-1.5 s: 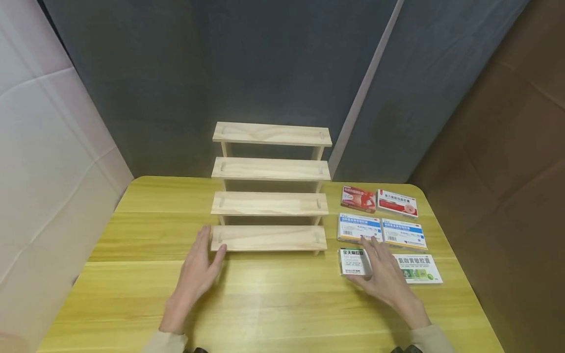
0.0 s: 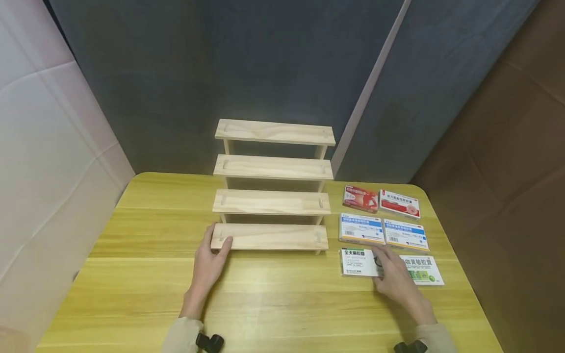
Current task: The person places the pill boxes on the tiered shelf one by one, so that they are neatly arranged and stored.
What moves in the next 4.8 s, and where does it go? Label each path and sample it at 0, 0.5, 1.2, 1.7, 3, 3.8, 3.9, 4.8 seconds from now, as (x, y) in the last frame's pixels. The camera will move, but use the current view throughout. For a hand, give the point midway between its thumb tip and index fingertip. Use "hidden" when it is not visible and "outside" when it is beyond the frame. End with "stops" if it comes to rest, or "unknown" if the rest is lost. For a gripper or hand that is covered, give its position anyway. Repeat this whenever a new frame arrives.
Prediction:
white and green pill box with ring logo: (365, 263) (365, 263) (364, 255) (367, 240) (363, 210) (362, 189) (361, 188) (345, 174)
right hand: (361, 261) (367, 261) (366, 259) (366, 250) (361, 225) (361, 206) (360, 204) (345, 190)

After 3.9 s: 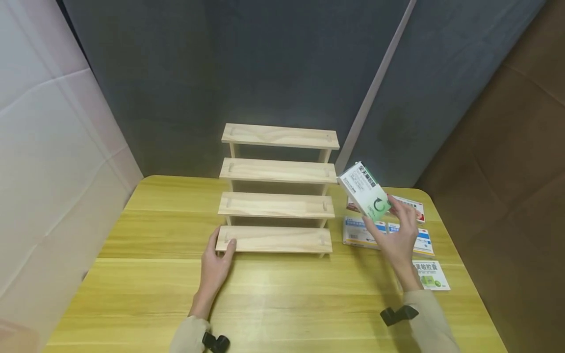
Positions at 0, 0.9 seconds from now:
white and green pill box with ring logo: (365, 191) (348, 177)
right hand: (364, 207) (349, 193)

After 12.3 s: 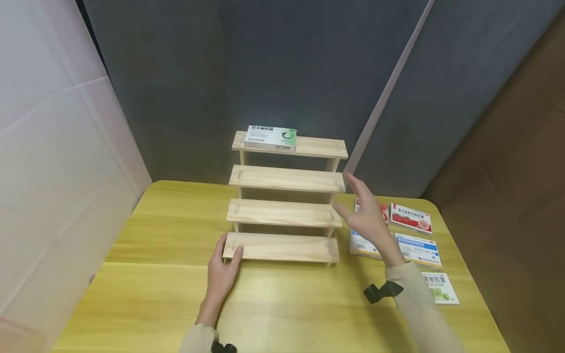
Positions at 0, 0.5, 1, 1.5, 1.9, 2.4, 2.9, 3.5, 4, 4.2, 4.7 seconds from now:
right hand: (327, 187) (330, 198) (333, 206) (336, 212) (339, 218) (342, 227) (352, 232) (364, 242) (372, 246) (376, 248) (389, 255)

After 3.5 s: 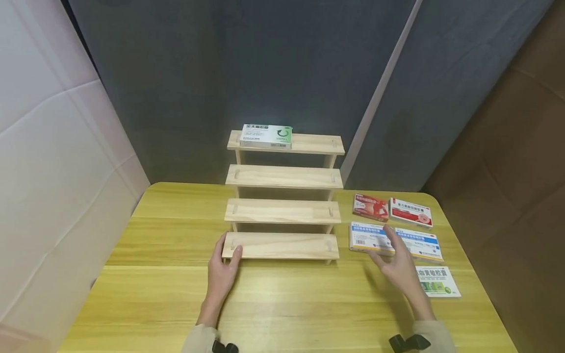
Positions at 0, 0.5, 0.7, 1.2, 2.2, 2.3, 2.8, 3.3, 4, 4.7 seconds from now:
right hand: (364, 237) (371, 241) (376, 243) (389, 250) (417, 274) (419, 278) (421, 282) stops

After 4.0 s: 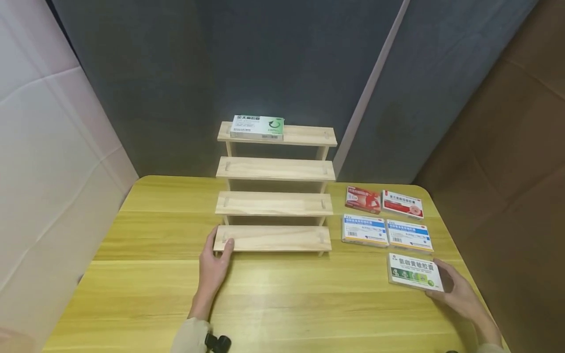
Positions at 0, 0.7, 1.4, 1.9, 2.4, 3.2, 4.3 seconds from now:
white pill box with green picture strip: (415, 272) (413, 267) (406, 255) (401, 244) (402, 229) (395, 218) (381, 191)
right hand: (416, 274) (416, 272) (408, 260) (402, 252) (404, 243) (397, 232) (386, 201)

